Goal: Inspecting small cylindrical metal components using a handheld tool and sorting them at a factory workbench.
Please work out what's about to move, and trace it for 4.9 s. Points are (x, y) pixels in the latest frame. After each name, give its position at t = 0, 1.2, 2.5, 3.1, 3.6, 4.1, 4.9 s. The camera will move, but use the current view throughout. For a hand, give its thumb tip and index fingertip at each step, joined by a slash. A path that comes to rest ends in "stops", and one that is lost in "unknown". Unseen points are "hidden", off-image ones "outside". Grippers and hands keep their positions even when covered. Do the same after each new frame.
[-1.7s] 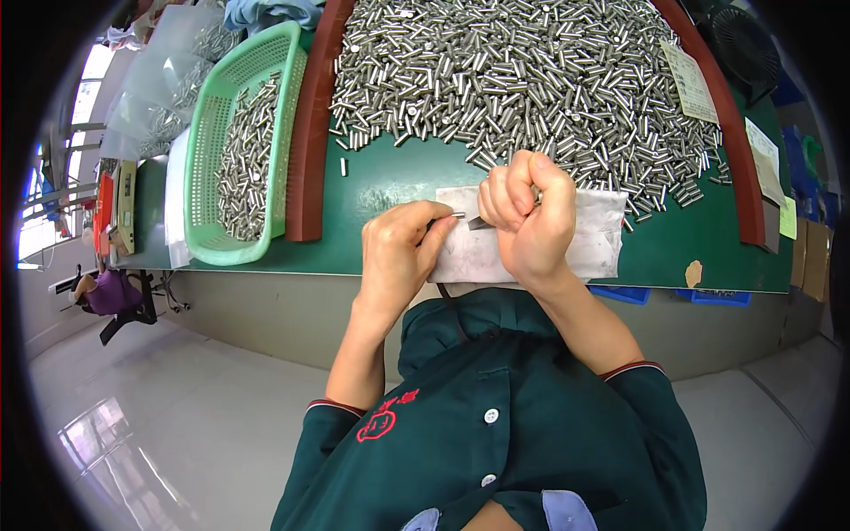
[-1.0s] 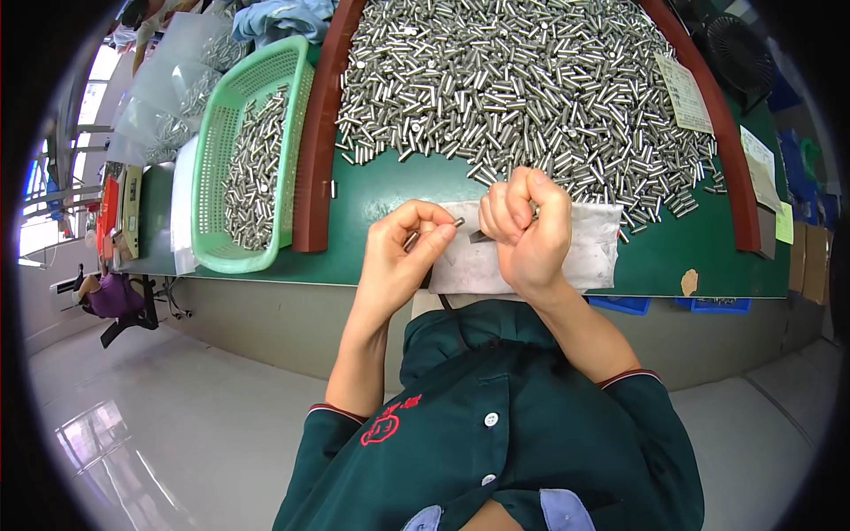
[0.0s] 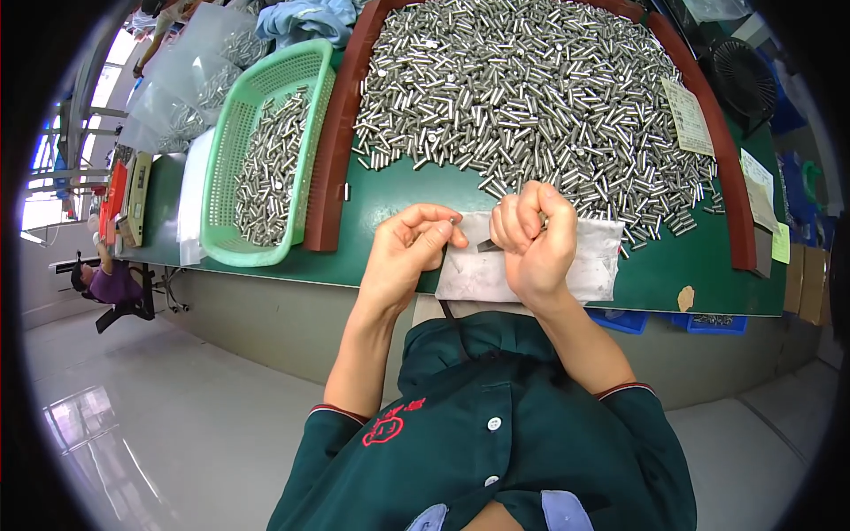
small bunch of steel pins: (453, 222) (469, 245) (425, 207) hidden hidden hidden hidden
small steel pin: (347, 192) (347, 192) (347, 192) (347, 192) (378, 189) (420, 187) (394, 188)
left hand: (444, 224)/(455, 220) (462, 251)/(453, 251) (412, 205)/(426, 206) (263, 175)/(248, 158) (352, 191)/(351, 190) (420, 201)/(429, 193) (395, 182)/(404, 168)

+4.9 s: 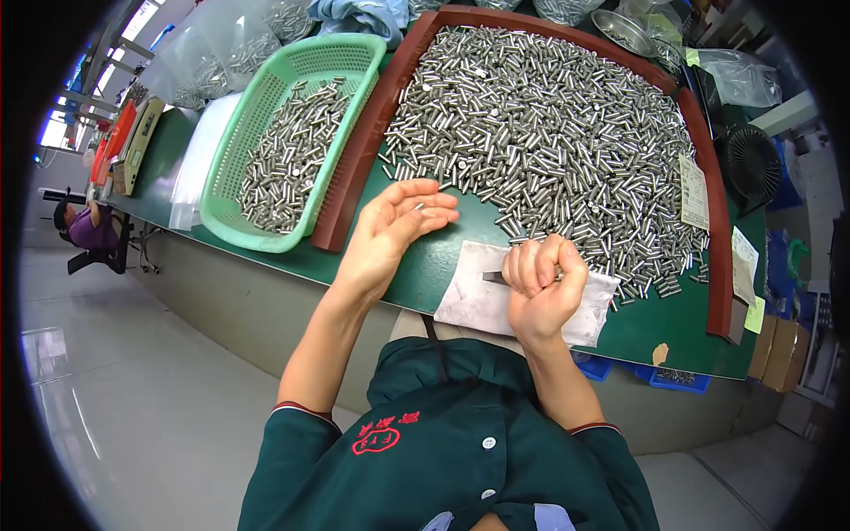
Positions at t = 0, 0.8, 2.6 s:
left hand: (421, 202)/(431, 190) (433, 229)/(434, 219) (423, 187)/(428, 194)

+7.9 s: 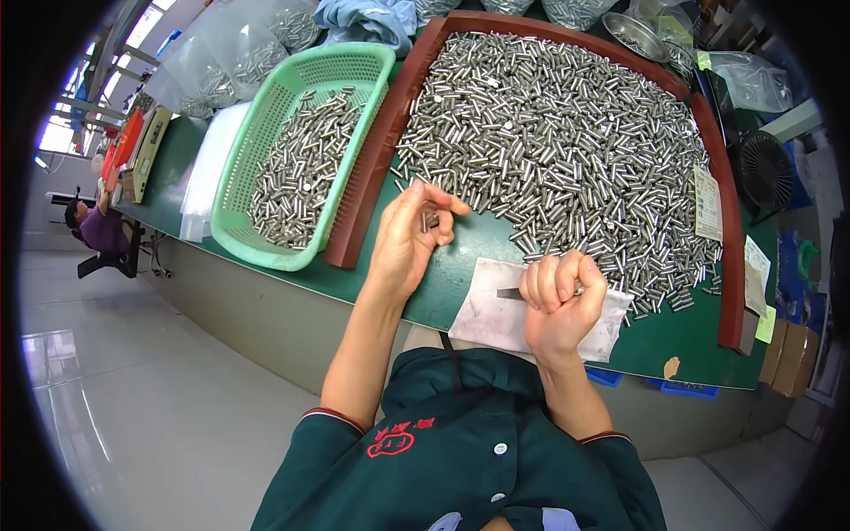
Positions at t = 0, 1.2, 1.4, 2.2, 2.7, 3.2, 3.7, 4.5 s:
small bunch of steel pins: (430, 220) (448, 212) (451, 210) (428, 219) (459, 247) (467, 251) (480, 294) (485, 296)

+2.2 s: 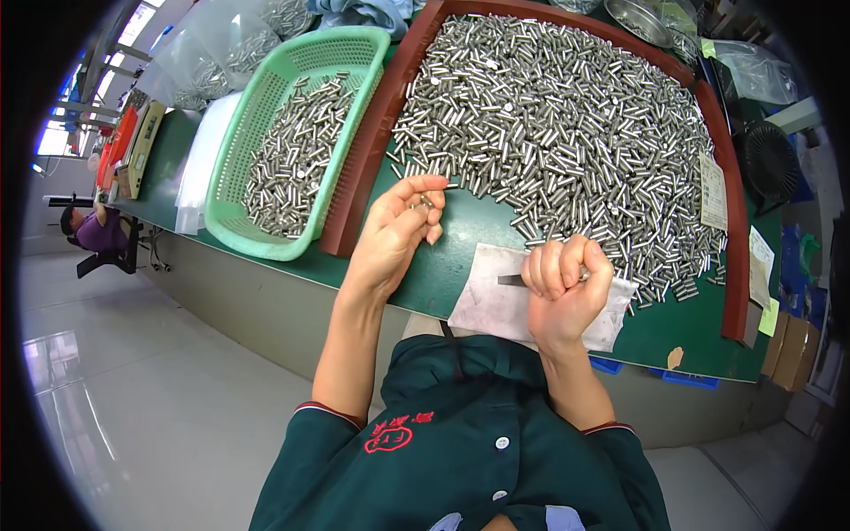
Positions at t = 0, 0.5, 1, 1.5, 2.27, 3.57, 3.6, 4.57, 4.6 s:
small bunch of steel pins: (424, 203) (457, 232) (465, 236) (479, 281) (485, 282) hidden hidden (463, 206) (465, 208)
left hand: (430, 214)/(443, 189) (447, 233)/(458, 223) (458, 239)/(465, 234) (478, 286)/(475, 281) (474, 285)/(472, 281) (442, 194)/(434, 190) (443, 194)/(434, 192) (457, 209)/(463, 207) (459, 211)/(464, 209)

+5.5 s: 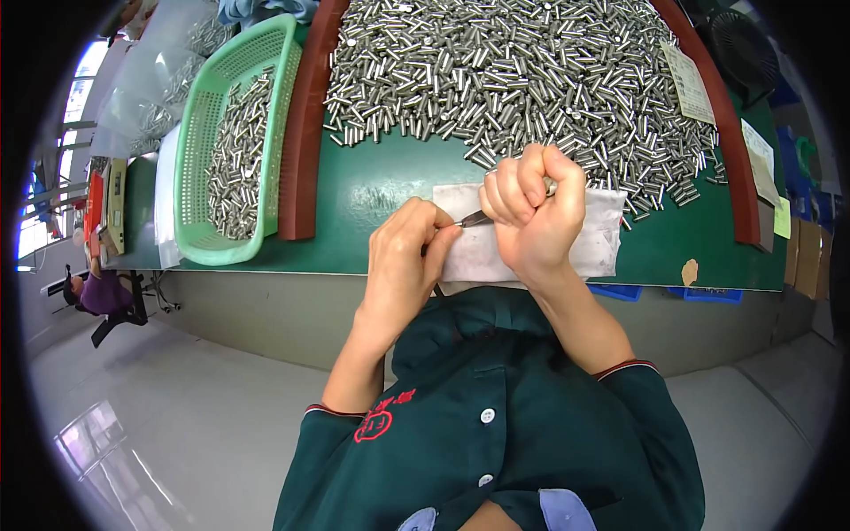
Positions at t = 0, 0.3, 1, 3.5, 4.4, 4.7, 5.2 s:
small bunch of steel pins: (456, 224) (453, 224) (455, 224) (361, 160) (391, 158) (418, 217) (456, 220)
left hand: (448, 231)/(437, 231) (447, 232)/(435, 232) (448, 231)/(436, 231) (384, 149)/(385, 152) (392, 164)/(405, 152) (438, 213)/(440, 200) (445, 229)/(436, 228)
right hand: (547, 148)/(537, 198) (546, 148)/(536, 199) (549, 150)/(541, 203) (550, 158)/(537, 206) (554, 159)/(542, 208) (564, 153)/(546, 202) (551, 153)/(539, 203)

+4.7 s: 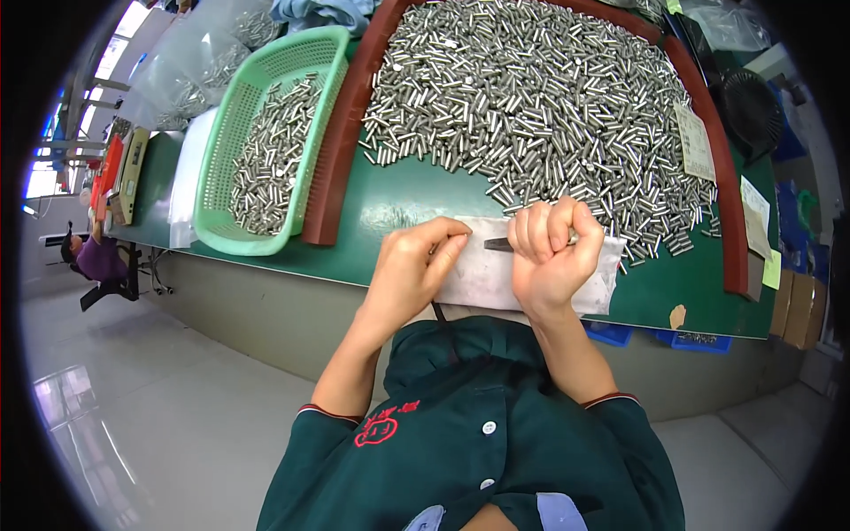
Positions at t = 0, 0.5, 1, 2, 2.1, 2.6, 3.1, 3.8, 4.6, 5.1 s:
small bunch of steel pins: (438, 244) (472, 252) (471, 252) (444, 220) (442, 212) (402, 219) (393, 193) (383, 164) hidden hidden
left hand: (458, 243)/(460, 231) (461, 259)/(453, 257) (461, 258)/(453, 258) (435, 222)/(442, 218) (430, 214)/(441, 209) (388, 182)/(411, 203) (397, 162)/(394, 155) (386, 158)/(383, 161) (270, 323)/(258, 312) (243, 188)/(228, 165)
right hand: (578, 203)/(557, 245) (566, 203)/(550, 245) (567, 202)/(550, 248) (541, 209)/(528, 254) (540, 210)/(529, 255) (545, 207)/(536, 250) unknown

